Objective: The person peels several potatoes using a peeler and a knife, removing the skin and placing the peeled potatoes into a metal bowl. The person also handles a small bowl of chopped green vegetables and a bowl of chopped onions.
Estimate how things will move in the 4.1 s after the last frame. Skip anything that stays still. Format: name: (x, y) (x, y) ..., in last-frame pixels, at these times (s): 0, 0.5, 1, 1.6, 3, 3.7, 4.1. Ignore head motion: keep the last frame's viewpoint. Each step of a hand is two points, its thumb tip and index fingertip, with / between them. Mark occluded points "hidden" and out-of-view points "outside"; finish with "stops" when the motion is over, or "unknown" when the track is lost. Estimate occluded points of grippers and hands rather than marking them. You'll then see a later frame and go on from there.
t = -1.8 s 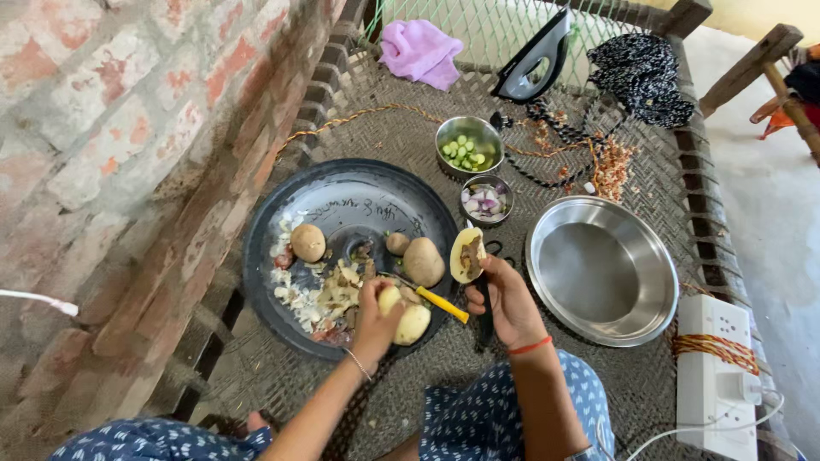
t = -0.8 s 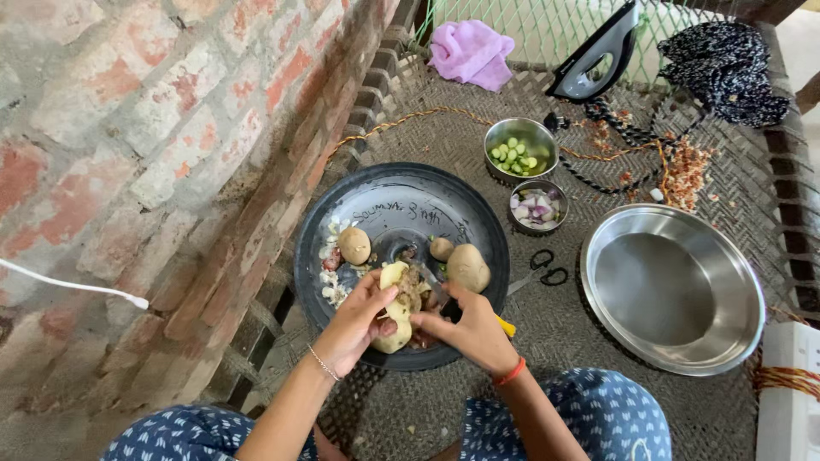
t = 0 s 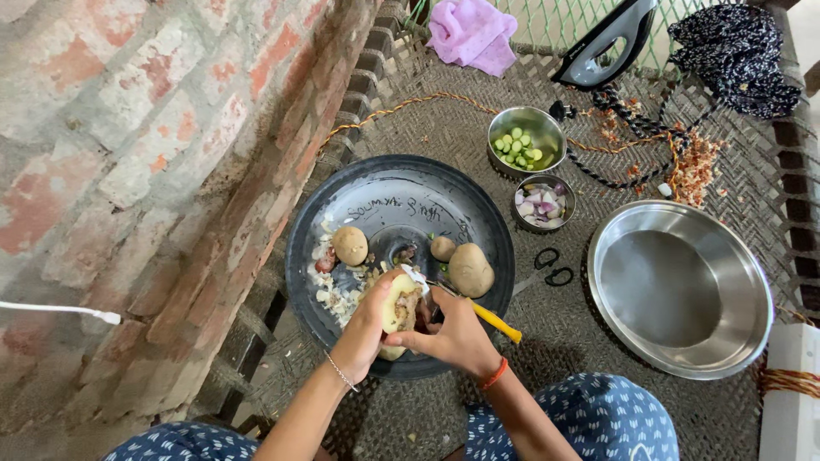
small peeled potato half: (401, 305) (401, 299) (398, 295) (382, 280) (396, 282) (401, 297) (403, 295)
left hand: (383, 283)/(407, 274) (382, 278)/(410, 275) (380, 275)/(409, 273) (369, 262)/(394, 272) (378, 267)/(405, 287) (389, 280)/(422, 268) (388, 283)/(419, 267)
right hand: (393, 344)/(427, 321) (390, 336)/(425, 323) (388, 328)/(415, 335) (432, 277)/(428, 310) (415, 287)/(419, 319) (384, 332)/(424, 311) (386, 327)/(423, 309)

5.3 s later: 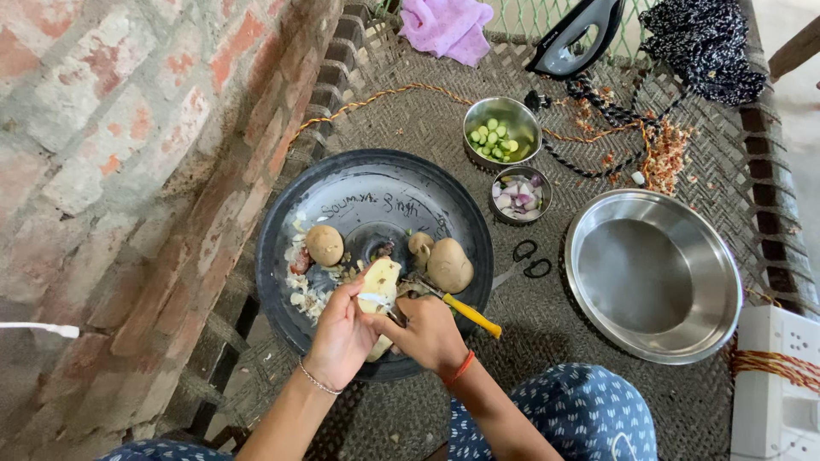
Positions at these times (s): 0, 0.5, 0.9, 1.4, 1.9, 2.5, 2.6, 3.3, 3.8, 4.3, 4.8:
small peeled potato half: (378, 286) (372, 276) (381, 286) (378, 313) (370, 290) (367, 286) (361, 284) (412, 274) (675, 299) stops
large peeled potato piece: (378, 347) (378, 347) (378, 347) (378, 347) (378, 347) (378, 347) (378, 347) (378, 347) (379, 326) (374, 326) (381, 298)
black-handled knife: (397, 311) (425, 281) (436, 281) (419, 303) (407, 293) (391, 310) (395, 302) (437, 301) (550, 271) (465, 291) (429, 291)
left hand: (357, 281)/(385, 265) (356, 276)/(373, 254) (360, 279)/(389, 265) (367, 290)/(391, 290) (364, 284)/(382, 269) (352, 278)/(368, 273) (348, 279)/(361, 274) (385, 291)/(386, 254) (387, 353)/(367, 293) (388, 344)/(361, 297) (355, 281)/(382, 282)
right hand: (367, 321)/(406, 328) (398, 287)/(403, 286) (409, 278)/(423, 263) (389, 327)/(414, 311) (404, 281)/(404, 311) (372, 319)/(399, 336) (385, 306)/(392, 331) (422, 277)/(417, 276) (579, 242)/(567, 242) (445, 264)/(440, 259) (401, 295)/(401, 287)

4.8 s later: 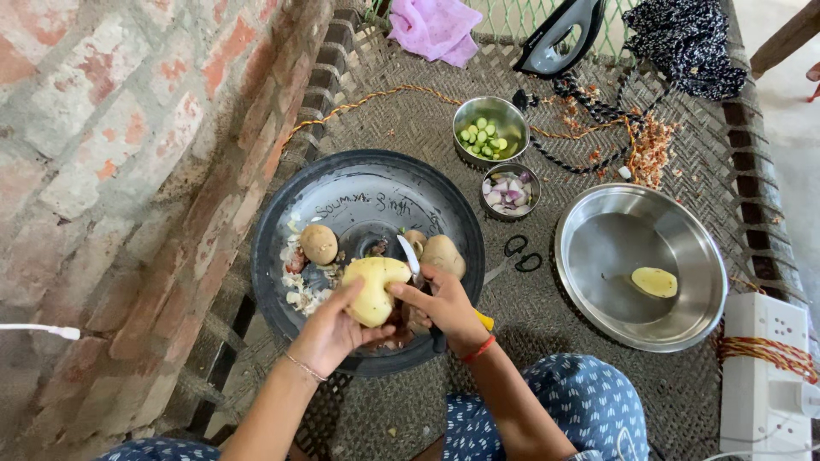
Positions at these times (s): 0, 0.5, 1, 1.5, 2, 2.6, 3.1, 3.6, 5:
large peeled potato piece: (373, 288) (364, 285) (369, 293) (365, 293) (360, 287) (338, 277) (345, 281) (347, 279) (353, 275)
black-handled knife: (422, 284) (427, 276) (410, 289) (390, 301) (382, 313) (403, 281) (398, 278) (392, 291) (386, 355)
left hand: (348, 275)/(375, 276) (347, 272)/(365, 274) (351, 272)/(366, 266) (344, 271)/(359, 268) (336, 268)/(350, 262) (316, 261)/(338, 266) (324, 265)/(335, 265) (333, 273)/(333, 260) (360, 282)/(334, 259)
right hand: (393, 288)/(394, 280) (422, 272)/(411, 263) (363, 337)/(410, 281) (352, 334)/(391, 298) (353, 324)/(374, 319) (405, 269)/(404, 303) (394, 282)/(409, 295) (385, 292)/(394, 306) (372, 301)/(377, 340)

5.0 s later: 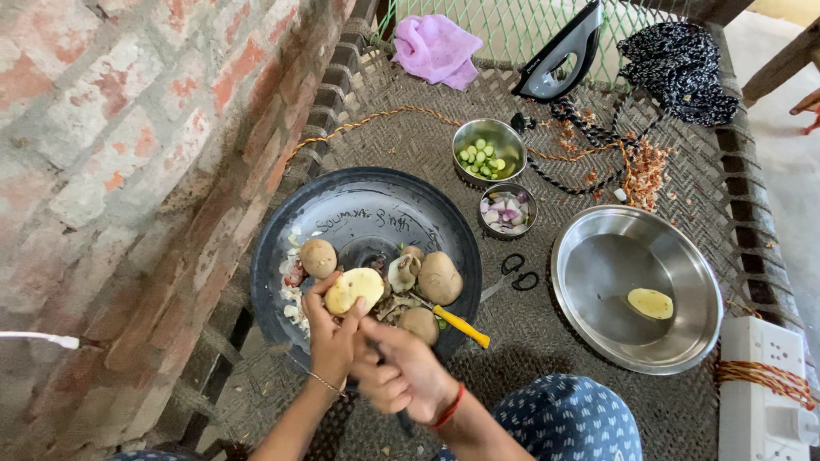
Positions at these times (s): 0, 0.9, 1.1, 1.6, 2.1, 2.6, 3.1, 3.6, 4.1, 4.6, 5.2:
large peeled potato piece: (354, 292) (350, 305) (348, 304) (355, 294) (353, 304) (356, 323) (350, 303) (362, 332) (341, 296) (371, 304) (389, 302)
black-handled knife: (384, 371) (403, 295) (395, 306) (403, 347) (416, 301) (397, 313) (415, 287) (405, 305) (432, 293) (415, 338) (426, 357)
left hand: (360, 299)/(336, 276) (348, 294)/(350, 277) (350, 295)/(347, 276) (364, 299)/(346, 272) (349, 296)/(346, 277) (353, 302)/(363, 296) (356, 302)/(344, 281) (363, 313)/(372, 305) (354, 309)/(321, 278) (362, 296)/(349, 287) (382, 315)/(370, 274)
right hand: (372, 318)/(376, 357) (395, 298)/(417, 318) (391, 303)/(406, 331) (389, 301)/(399, 341) (387, 307)/(393, 293) (385, 322)/(385, 302) (401, 300)/(399, 285) (383, 315)/(410, 312) (429, 275)/(429, 309) (383, 315)/(376, 294) (412, 280)/(384, 317)

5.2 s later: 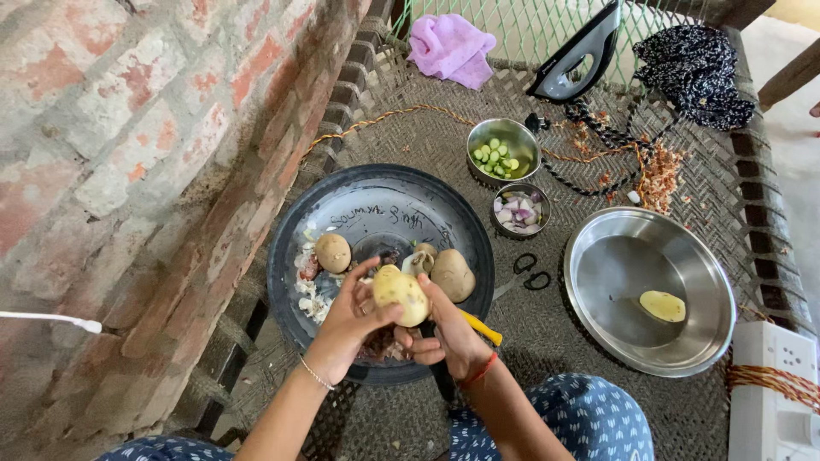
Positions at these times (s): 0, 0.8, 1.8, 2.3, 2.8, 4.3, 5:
large peeled potato piece: (400, 296) (379, 311) (373, 307) (354, 290) (372, 313) stops
black-handled knife: (436, 352) (413, 310) (400, 314) (434, 288) (413, 307) (413, 310) (401, 318)
left hand: (394, 309)/(381, 268) (368, 294)/(387, 277) (389, 342)/(385, 279) (372, 325)/(359, 268) (383, 346)/(387, 287) (385, 343)/(374, 279) (377, 339)/(370, 283)
right hand: (424, 275)/(395, 312) (372, 330)/(411, 311) (384, 315)/(402, 352) (409, 306)/(434, 296) (390, 320)/(406, 314) (373, 348)/(409, 313) (381, 320)/(393, 342)

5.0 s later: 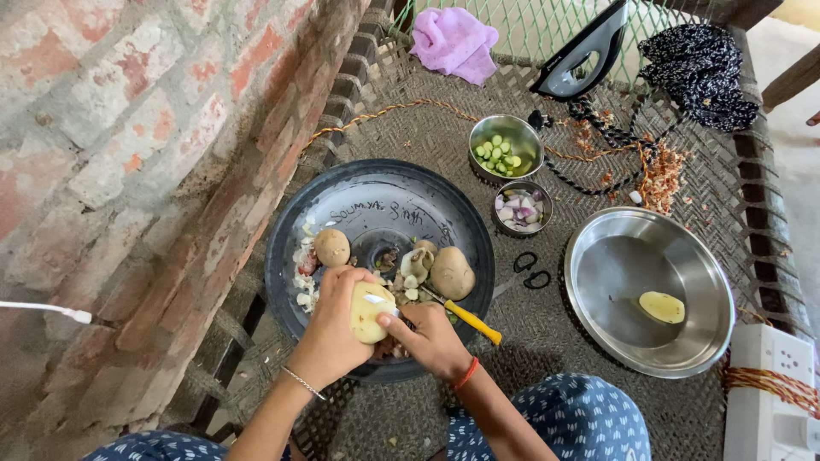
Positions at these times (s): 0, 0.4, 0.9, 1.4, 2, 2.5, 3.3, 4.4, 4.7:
large peeled potato piece: (372, 311) (348, 299) (353, 288) (422, 279) (605, 299) (679, 308) stops
black-handled knife: (402, 316) (396, 340) (422, 296) (439, 339) (552, 302) (483, 260) (452, 337) (465, 271) (459, 280)
large unpeeled potato: (452, 273) (452, 273) (452, 273) (452, 273) (452, 273) (456, 277) (411, 289) (356, 324) (355, 325)
left hand: (378, 337)/(371, 280) (363, 326)/(347, 268) (360, 320)/(351, 260) (408, 334)/(388, 250) (384, 355)/(390, 324) (358, 325)/(361, 306) (366, 308)/(377, 283) (343, 295)/(355, 291) (342, 300)/(355, 294)
right hand: (382, 318)/(393, 340) (370, 348)/(385, 352) (393, 311)/(414, 311) (445, 275)/(413, 277) (608, 298)/(575, 290) (459, 278)/(475, 261) (427, 287)/(418, 271) (464, 287)/(462, 281) (449, 300)/(444, 281)

